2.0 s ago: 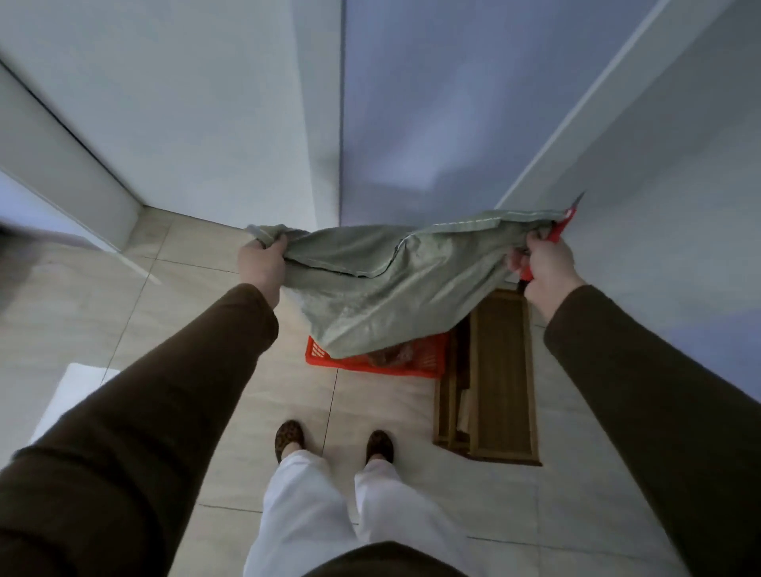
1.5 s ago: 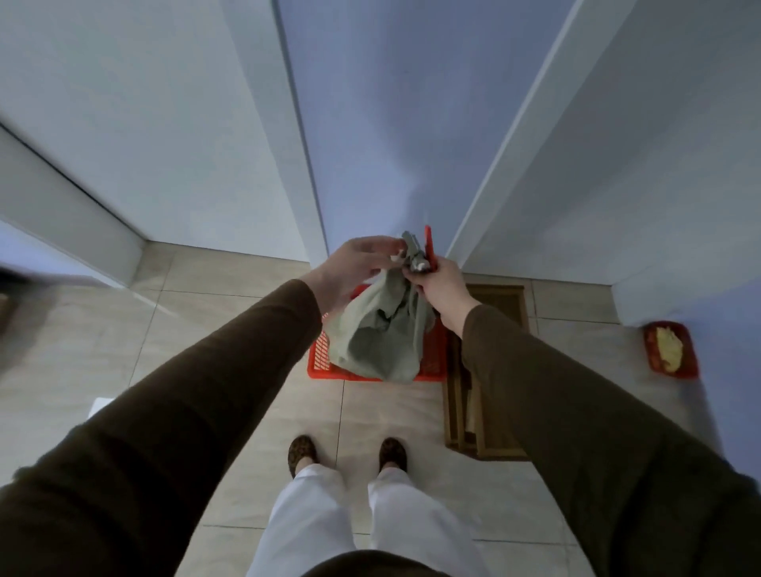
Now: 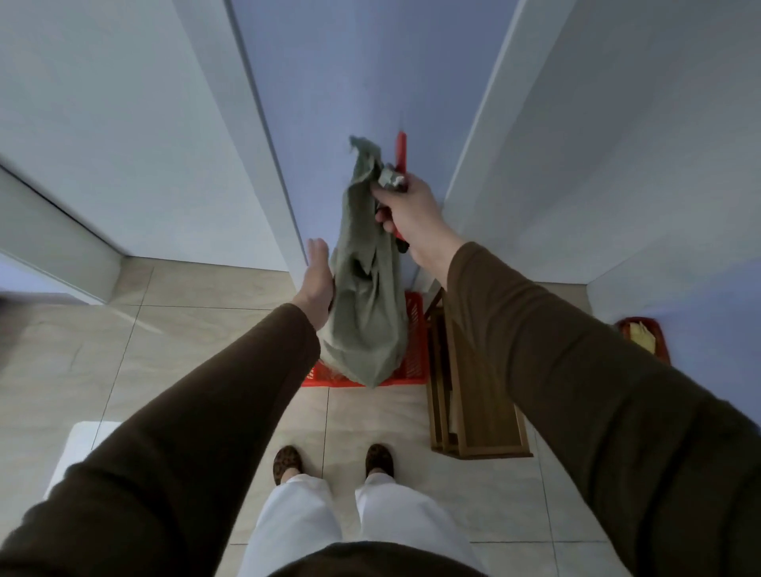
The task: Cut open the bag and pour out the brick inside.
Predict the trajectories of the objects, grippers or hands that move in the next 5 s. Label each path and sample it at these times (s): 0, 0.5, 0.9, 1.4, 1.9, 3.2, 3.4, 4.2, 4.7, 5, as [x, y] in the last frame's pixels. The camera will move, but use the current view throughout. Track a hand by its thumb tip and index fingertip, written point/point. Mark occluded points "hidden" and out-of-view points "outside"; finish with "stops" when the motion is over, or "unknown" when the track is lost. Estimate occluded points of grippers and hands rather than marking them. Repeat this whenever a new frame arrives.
green woven sack: [366, 283] [368, 275] [372, 256] [373, 218] [379, 180] outside [406, 119] [407, 127] [386, 212] [396, 243]
red utility knife: [401, 167] [393, 144] [412, 97] outside outside outside outside outside [458, 73] [508, 76]
left hand: [333, 239]/[364, 266] [334, 226]/[355, 240] [335, 206]/[370, 227] [334, 124]/[381, 165] outside/[377, 32] outside outside [425, 259]/[382, 188] [363, 309]/[362, 311] [344, 301]/[352, 312]
right hand: [370, 195]/[366, 190] [374, 164]/[373, 163] [385, 123]/[384, 118] [391, 27]/[395, 22] outside outside outside [421, 12]/outside [384, 110]/[414, 58] [421, 123]/[448, 84]

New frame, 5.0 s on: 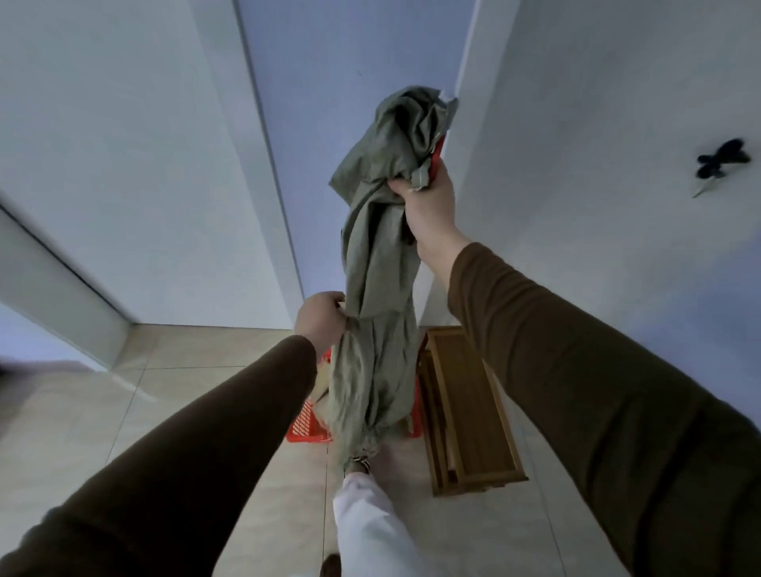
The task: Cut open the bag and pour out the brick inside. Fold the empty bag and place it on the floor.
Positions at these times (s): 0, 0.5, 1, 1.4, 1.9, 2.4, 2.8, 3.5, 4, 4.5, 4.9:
green woven sack: [380, 262] [376, 225] [358, 209] [345, 160] [329, 192] [353, 222] [381, 250] [378, 303] [393, 296] [393, 317] [387, 328]
red utility knife: [438, 155] [427, 128] [401, 113] [405, 86] [374, 101] [415, 19] [399, 65] [419, 111] [415, 152] [429, 185] [453, 183]
left hand: [344, 314]/[351, 321] [337, 274]/[346, 279] [322, 230]/[324, 234] [308, 112]/[324, 115] [290, 141]/[291, 115] [318, 78]/[319, 59] [359, 80]/[365, 105] [377, 181]/[358, 186] [398, 225]/[376, 137] [393, 197]/[379, 196] [415, 223]/[388, 166]
right hand: [390, 182]/[405, 160] [384, 149]/[400, 129] [365, 127]/[379, 102] [369, 93]/[385, 65] [327, 119]/[351, 110] [363, 62]/[380, 81] [356, 73]/[359, 60] [375, 126]/[388, 119] [385, 165]/[379, 179] [393, 206]/[389, 170] [412, 191]/[407, 198]

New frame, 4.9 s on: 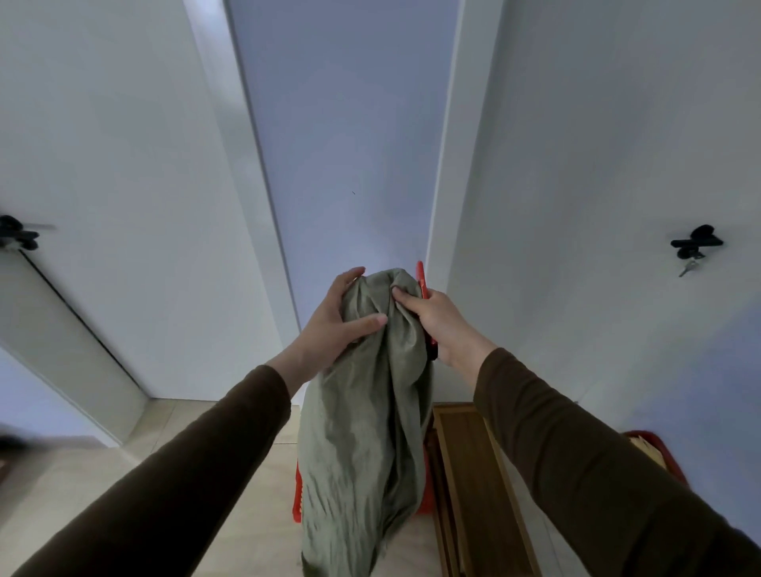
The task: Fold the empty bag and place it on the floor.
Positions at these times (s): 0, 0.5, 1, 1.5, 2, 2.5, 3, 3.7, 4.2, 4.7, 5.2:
green woven sack: [366, 410] [367, 416] [364, 405] [356, 416] [363, 417] [368, 420] [363, 424] [348, 430] [373, 434] [361, 393] [368, 381]
red utility knife: [422, 283] [420, 305] [426, 301] [396, 304] [412, 292] [421, 311] [425, 300] [402, 324] [415, 319] hidden hidden
left hand: [386, 319]/[367, 272] [385, 313]/[364, 300] [395, 337]/[367, 299] [365, 303]/[339, 297] [391, 340]/[353, 294] [382, 325]/[349, 307] [392, 344]/[356, 295] [360, 302]/[355, 317] [384, 365]/[335, 300] [356, 312]/[338, 322] [373, 342]/[354, 330]
right hand: [388, 290]/[385, 295] [388, 305]/[390, 294] [389, 303]/[389, 305] [356, 324]/[369, 296] [376, 311]/[380, 307] [381, 308]/[396, 301] [385, 309]/[388, 314] [359, 351]/[385, 303] [372, 324]/[378, 335] [360, 350]/[392, 307] [374, 318]/[391, 325]

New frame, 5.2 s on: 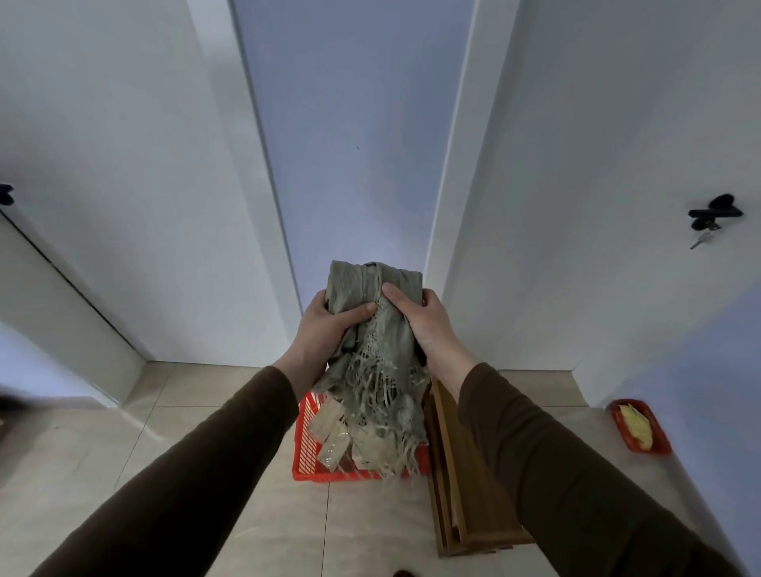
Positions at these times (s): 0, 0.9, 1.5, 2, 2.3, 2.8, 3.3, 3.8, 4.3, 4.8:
green woven sack: [373, 351] [379, 320] [380, 324] [444, 357] [549, 406] outside outside outside outside outside
red utility knife: hidden [423, 287] [421, 319] [503, 377] [615, 472] outside outside outside outside outside
left hand: [380, 310]/[359, 297] [368, 330]/[313, 271] [386, 336]/[360, 289] [433, 347]/[407, 344] [554, 405]/[521, 385] outside outside outside outside outside
right hand: [381, 285]/[397, 292] [398, 300]/[402, 315] [400, 317]/[395, 324] [460, 376]/[505, 353] [576, 433]/[597, 427] outside outside outside outside outside

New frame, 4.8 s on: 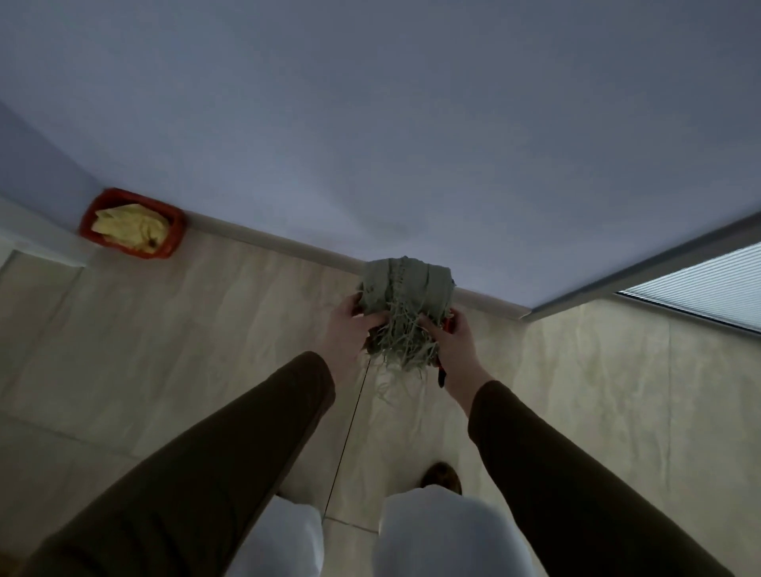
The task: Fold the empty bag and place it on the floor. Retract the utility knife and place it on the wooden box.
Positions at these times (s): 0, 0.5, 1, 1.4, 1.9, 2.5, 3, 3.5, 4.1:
red utility knife: [448, 326] [430, 324] [427, 323] [442, 331] [396, 364] outside hidden hidden outside
left hand: [389, 315]/[374, 298] [391, 320]/[375, 300] [384, 318]/[366, 301] [381, 334]/[365, 311] [348, 358]/[336, 335] unknown
right hand: [418, 315]/[436, 309] [410, 319]/[421, 317] [407, 323]/[417, 322] [443, 327]/[441, 328] [388, 341]/[388, 344] unknown

